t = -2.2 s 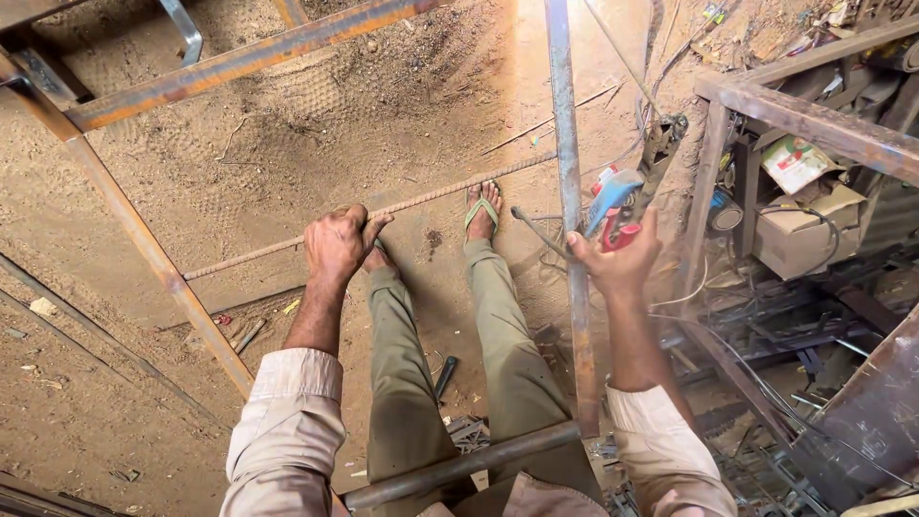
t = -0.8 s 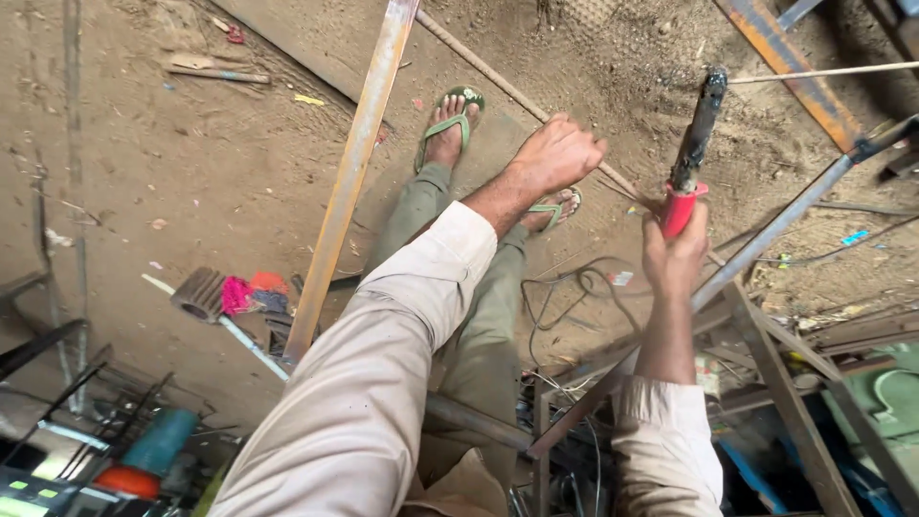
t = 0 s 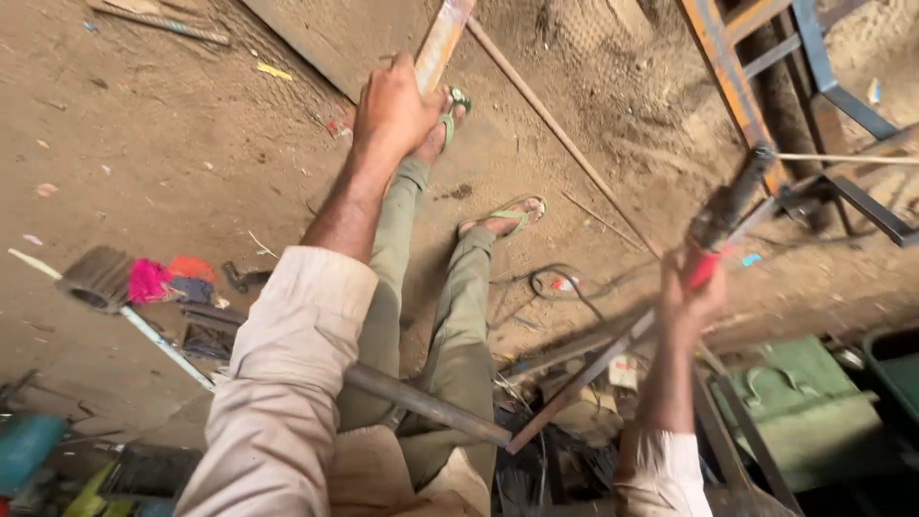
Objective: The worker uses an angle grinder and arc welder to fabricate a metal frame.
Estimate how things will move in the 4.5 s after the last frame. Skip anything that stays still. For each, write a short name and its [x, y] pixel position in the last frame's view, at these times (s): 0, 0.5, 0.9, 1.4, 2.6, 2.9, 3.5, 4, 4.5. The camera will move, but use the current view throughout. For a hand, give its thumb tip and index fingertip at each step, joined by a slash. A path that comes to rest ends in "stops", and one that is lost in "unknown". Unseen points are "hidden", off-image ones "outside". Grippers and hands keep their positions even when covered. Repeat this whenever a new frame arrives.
welding electrode holder with red handle and blue lever: [722, 218] [850, 324] outside [783, 44] [695, 38] [703, 39] [701, 47] [682, 34] [686, 31]
right hand: [667, 258]/[693, 243] [749, 341]/[799, 351] outside [625, 168]/[752, 89] [592, 134]/[700, 93] [598, 135]/[706, 95] [599, 138]/[710, 99] [583, 124]/[686, 81] [587, 126]/[676, 87]

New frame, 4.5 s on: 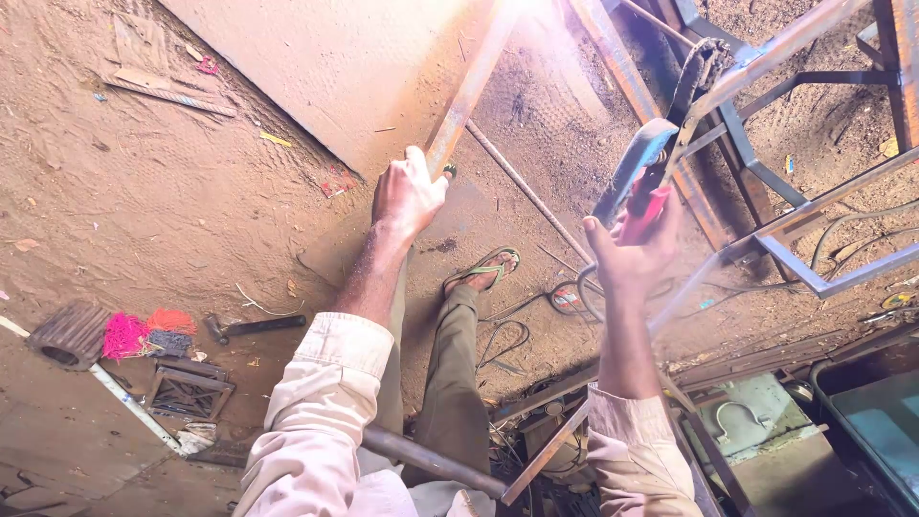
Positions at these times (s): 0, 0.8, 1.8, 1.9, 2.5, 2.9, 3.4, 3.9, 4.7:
welding electrode holder with red handle and blue lever: [661, 151] [657, 149] [648, 150] [649, 150] [661, 204] [694, 387] [652, 502] [582, 507] [605, 363]
left hand: [447, 177]/[417, 169] [444, 176]/[413, 163] [445, 175]/[413, 167] [446, 176]/[411, 167] [452, 178]/[413, 167] [476, 212]/[450, 156] [418, 352]/[416, 347] [455, 400]/[456, 386] [467, 404]/[466, 386]
right hand: [588, 219]/[654, 189] [585, 211]/[657, 178] [581, 216]/[657, 179] [580, 215]/[658, 178] [591, 239]/[659, 214] [646, 403]/[655, 384] [632, 494]/[645, 505] [565, 514]/[571, 511] [567, 355]/[576, 364]

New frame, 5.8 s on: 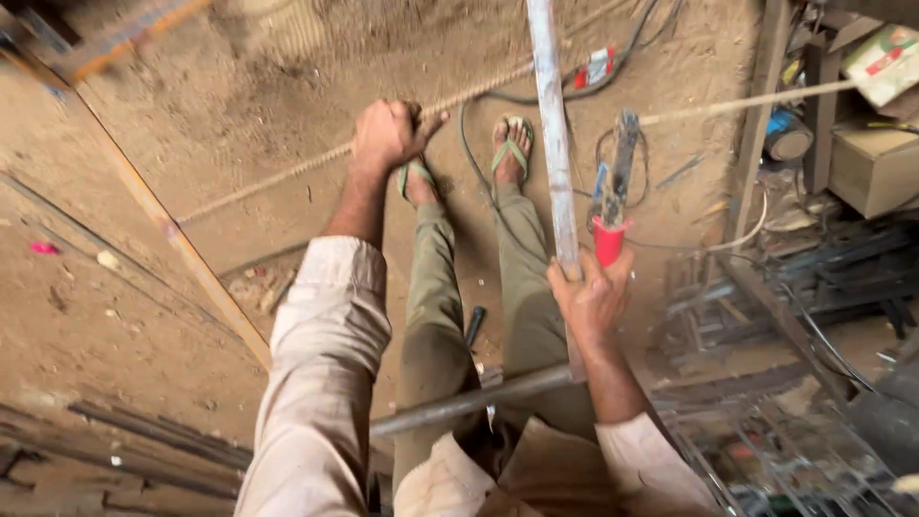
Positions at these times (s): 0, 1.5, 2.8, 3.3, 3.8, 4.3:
welding electrode holder with red handle and blue lever: [613, 194] [653, 72] [626, 74] [622, 71] stops
right hand: [553, 265]/[578, 249] [668, 97]/[646, 92] [631, 118]/[611, 118] [627, 115]/[606, 108] [626, 118]/[605, 118] [625, 120]/[602, 111]

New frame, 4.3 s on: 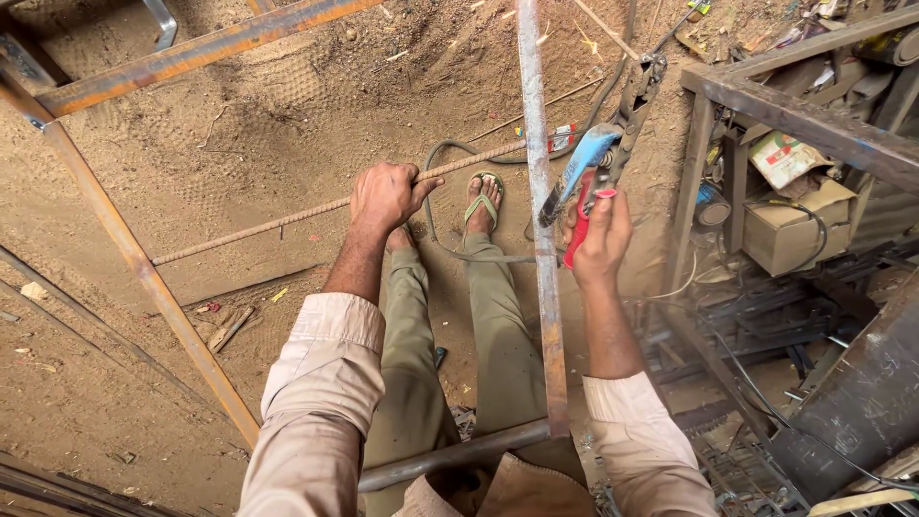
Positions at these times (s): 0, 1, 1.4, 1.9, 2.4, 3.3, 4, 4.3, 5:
welding electrode holder with red handle and blue lever: [600, 155] [737, 227] [752, 228] [750, 219] [726, 142] [723, 114] [705, 118] [707, 117] [691, 120]
left hand: [442, 182]/[409, 189] [585, 395]/[539, 393] [546, 370]/[506, 371] [532, 363]/[505, 356] [501, 366]/[463, 365] [511, 369]/[481, 373] [510, 366]/[484, 373] stops
right hand: [606, 198]/[585, 186] [723, 271]/[699, 231] [732, 277]/[713, 237] [702, 261]/[717, 223] [686, 186]/[696, 158] [698, 162]/[689, 134] [688, 162]/[674, 135] [690, 159]/[674, 141] [676, 164]/[661, 152]

